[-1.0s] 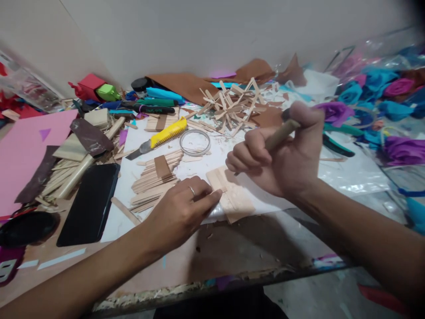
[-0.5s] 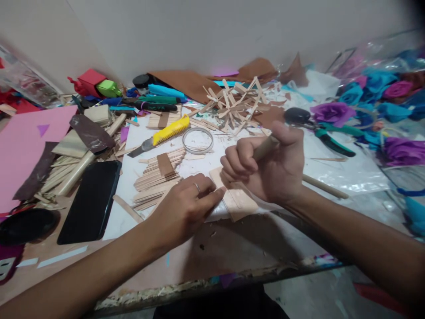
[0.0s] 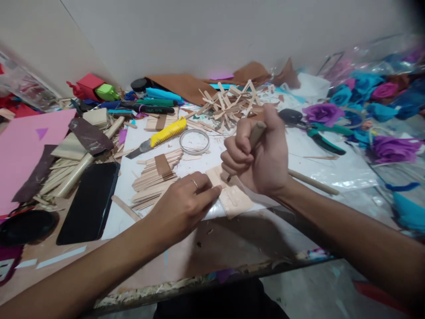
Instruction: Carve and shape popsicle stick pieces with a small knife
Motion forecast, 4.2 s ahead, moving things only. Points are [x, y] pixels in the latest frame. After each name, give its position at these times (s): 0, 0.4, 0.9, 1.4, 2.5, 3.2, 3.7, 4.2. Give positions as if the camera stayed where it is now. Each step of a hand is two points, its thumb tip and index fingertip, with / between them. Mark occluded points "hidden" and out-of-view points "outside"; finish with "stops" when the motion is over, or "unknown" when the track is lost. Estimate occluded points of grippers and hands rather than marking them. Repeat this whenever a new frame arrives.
wooden-handled carving knife: [247, 149] [242, 154] [243, 154] [245, 159] [236, 161] [237, 161] [235, 162] [235, 169]
right hand: [270, 93]/[253, 154] [256, 112]/[251, 164] [258, 112]/[251, 167] [269, 101]/[256, 169] [238, 105]/[246, 168] [230, 116]/[249, 171] [236, 120]/[245, 174] [234, 132]/[245, 175]

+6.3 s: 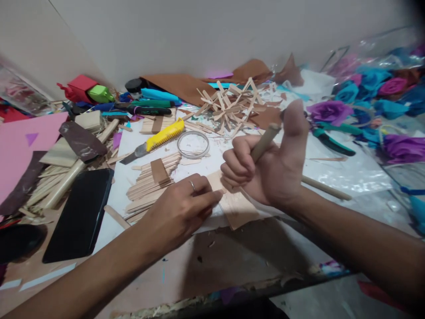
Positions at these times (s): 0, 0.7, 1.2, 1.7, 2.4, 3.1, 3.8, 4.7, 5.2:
wooden-handled carving knife: [255, 155] [256, 158] [253, 161] [244, 163] [251, 171] [253, 165] stops
right hand: [313, 81]/[261, 167] [303, 105]/[264, 174] [258, 121]/[261, 179] [266, 117]/[253, 178] [267, 127]/[266, 188] [264, 124]/[270, 182] [250, 132]/[269, 182] unknown

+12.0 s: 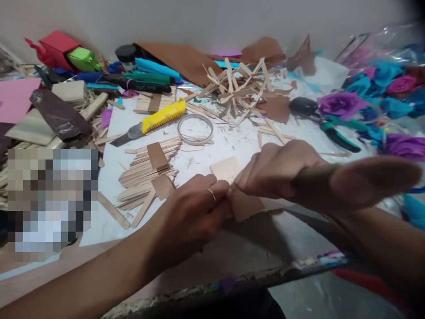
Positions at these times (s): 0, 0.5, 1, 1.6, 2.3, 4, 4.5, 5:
wooden-handled carving knife: [299, 183] [300, 179] [301, 174] [301, 157] [297, 168] [296, 246] [328, 154] [309, 173]
left hand: [226, 197]/[226, 213] [226, 196]/[222, 211] [225, 201]/[225, 205] [228, 199]/[229, 198] [227, 201]/[230, 200] [228, 212]/[232, 208] [219, 200]/[229, 198] [226, 201]/[230, 202]

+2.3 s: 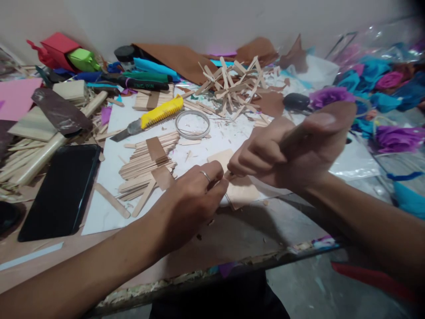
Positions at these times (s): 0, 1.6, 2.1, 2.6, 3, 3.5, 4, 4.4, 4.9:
wooden-handled carving knife: [282, 145] [285, 219] [310, 132] [293, 150] [292, 163] [307, 127] [293, 129] [299, 128] [290, 131]
left hand: [224, 189]/[226, 190] [224, 200]/[228, 196] [216, 190]/[226, 188] [222, 189]/[226, 191] [220, 190]/[225, 196] [219, 189]/[224, 191] [222, 184]/[217, 195] [225, 183]/[217, 195] [226, 183]/[212, 200]
right hand: [320, 119]/[292, 157] [315, 284]/[312, 219] [367, 93]/[321, 154] [322, 124]/[305, 171] [326, 144]/[307, 177] [399, 53]/[315, 150] [376, 58]/[298, 167] [361, 82]/[298, 165] [372, 55]/[297, 163]

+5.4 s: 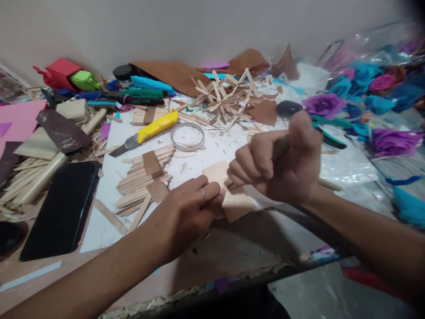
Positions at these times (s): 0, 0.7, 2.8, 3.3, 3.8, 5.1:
left hand: [221, 194]/[209, 210] [222, 193]/[211, 209] [301, 143]/[274, 162] [287, 164]/[277, 176] [271, 142]/[268, 144] [209, 202]/[222, 183]
right hand: [315, 89]/[281, 175] [331, 81]/[287, 179] unknown

